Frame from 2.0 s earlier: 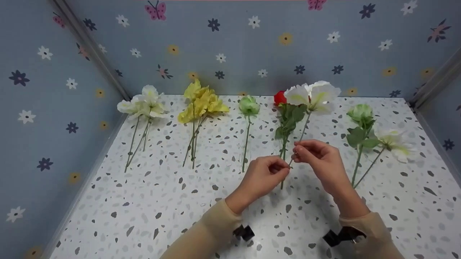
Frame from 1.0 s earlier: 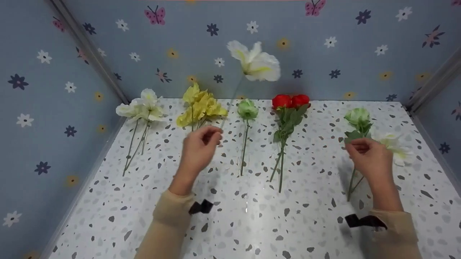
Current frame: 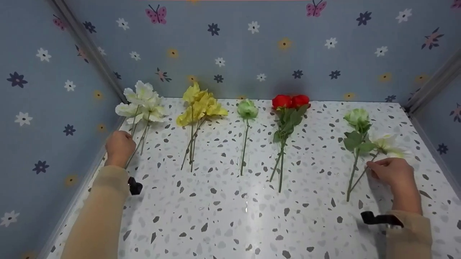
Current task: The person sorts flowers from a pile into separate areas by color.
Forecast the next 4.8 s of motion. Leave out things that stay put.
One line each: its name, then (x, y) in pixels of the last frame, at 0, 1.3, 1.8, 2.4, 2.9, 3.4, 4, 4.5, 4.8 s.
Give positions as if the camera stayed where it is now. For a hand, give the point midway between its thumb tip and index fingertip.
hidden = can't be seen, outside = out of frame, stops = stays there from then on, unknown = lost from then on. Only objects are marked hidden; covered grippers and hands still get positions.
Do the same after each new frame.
white flower with thin stem: (382, 149) (405, 127) (365, 101) (307, 109) (314, 109) (314, 111) (314, 111) (314, 109) (309, 107)
left hand: (126, 138) (137, 126) (204, 123) (265, 150) (280, 167) (281, 171) (282, 170) (280, 169) (272, 164)
right hand: (364, 161) (373, 145) (337, 134) (293, 147) (291, 146) (288, 146) (291, 146) (290, 147) (298, 147)

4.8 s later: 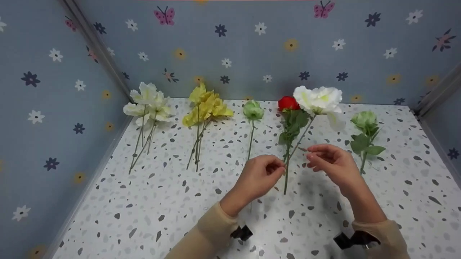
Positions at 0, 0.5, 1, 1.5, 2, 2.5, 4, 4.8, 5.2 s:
white flower with thin stem: (316, 109) (216, 71) (144, 69) (151, 99) stops
pale green rose with leaves: (365, 145) (365, 145) (365, 145) (365, 145) (365, 144) (371, 143) (301, 130) (305, 127) (307, 127)
left hand: (278, 165) (189, 122) (134, 115) (135, 137) (141, 139) (145, 133) (287, 179) stops
right hand: (304, 149) (352, 148) (364, 156) (355, 159) (353, 162) (357, 155) (290, 150) stops

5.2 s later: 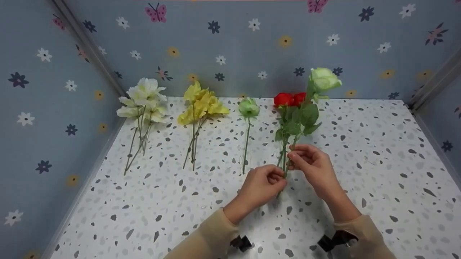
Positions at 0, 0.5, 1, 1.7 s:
pale green rose with leaves: (303, 121) (299, 122) (290, 113) hidden
left hand: (281, 175) (280, 175) (262, 156) unknown

